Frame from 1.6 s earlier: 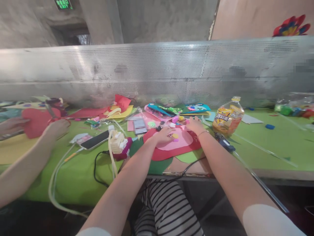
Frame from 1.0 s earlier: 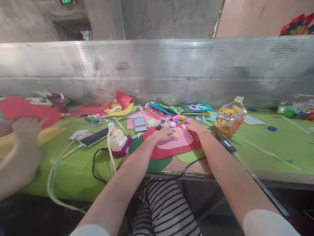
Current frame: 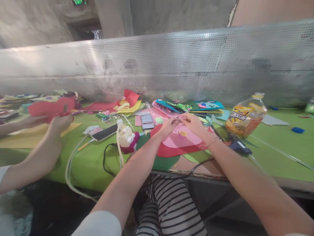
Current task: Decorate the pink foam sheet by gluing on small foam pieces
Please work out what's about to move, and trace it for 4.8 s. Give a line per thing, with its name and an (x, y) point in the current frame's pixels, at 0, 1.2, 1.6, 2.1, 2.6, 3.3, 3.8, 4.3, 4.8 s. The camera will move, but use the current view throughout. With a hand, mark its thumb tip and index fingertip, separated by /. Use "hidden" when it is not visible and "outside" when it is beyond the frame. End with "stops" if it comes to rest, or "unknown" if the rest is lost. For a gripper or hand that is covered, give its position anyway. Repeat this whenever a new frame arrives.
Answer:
left hand: (179, 121)/(180, 123) (177, 121)/(174, 120) (179, 122)/(177, 127) (176, 122)/(177, 127) (177, 120)/(179, 121) (178, 121)/(174, 118) stops
right hand: (183, 120)/(179, 118) (182, 123)/(183, 121) (178, 126)/(180, 125) (182, 121)/(183, 122) (180, 123)/(176, 123) (184, 124)/(182, 124) (184, 124)/(181, 123) (181, 124)/(181, 125) (181, 124)/(181, 123)

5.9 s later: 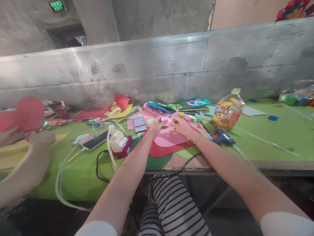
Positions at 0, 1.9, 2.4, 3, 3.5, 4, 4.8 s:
small clear bag of foam pieces: (168, 121) (170, 121) (170, 121) (174, 116) (169, 119) stops

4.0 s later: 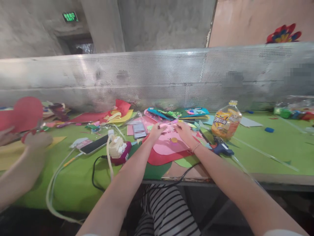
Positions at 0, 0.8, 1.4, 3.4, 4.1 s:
left hand: (169, 127)/(165, 126) (165, 123)/(163, 124) (166, 123)/(164, 124) (170, 130)/(168, 131) (173, 130)/(172, 130)

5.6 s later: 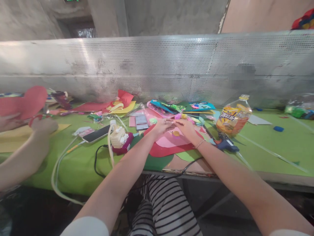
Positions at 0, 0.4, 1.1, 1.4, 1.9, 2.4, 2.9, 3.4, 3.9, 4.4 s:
left hand: (175, 123)/(173, 122) (174, 121)/(170, 121) (174, 124)/(170, 121) (172, 122)/(168, 121) (174, 123)/(172, 122) (174, 123)/(170, 121) (175, 123)/(171, 123) (170, 119)/(174, 117) (169, 118)/(175, 119) (163, 115)/(168, 116)
right hand: (175, 123)/(172, 121) (173, 125)/(169, 120) (172, 125)/(170, 124) (175, 121)/(173, 122) (173, 123)/(169, 120) (174, 124)/(171, 123) (175, 121)/(177, 127) (176, 122)/(174, 121) (175, 123)/(174, 123) (179, 120)/(179, 122)

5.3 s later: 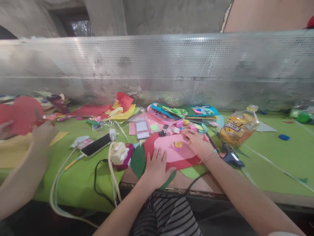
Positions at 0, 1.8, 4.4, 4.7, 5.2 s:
red and pink foam sheet: (174, 151) (177, 164) stops
left hand: (174, 167)/(166, 152) (170, 137)/(172, 133) (170, 137)/(172, 133) (167, 136)/(168, 131) (166, 136)/(167, 130)
right hand: (183, 131)/(182, 133) (178, 137)/(179, 140) (179, 135)/(179, 139) (183, 137)/(181, 137) (186, 133)/(185, 137)

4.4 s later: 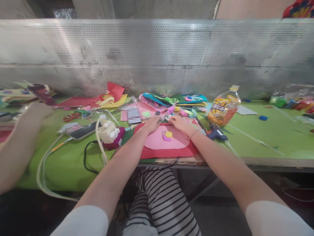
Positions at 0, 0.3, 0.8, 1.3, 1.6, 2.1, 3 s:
right hand: (170, 120)/(169, 123) (173, 121)/(171, 121) (175, 117)/(175, 121) (176, 116)/(173, 117) (174, 117)/(173, 120) (176, 116)/(175, 121) (176, 119)/(175, 121)

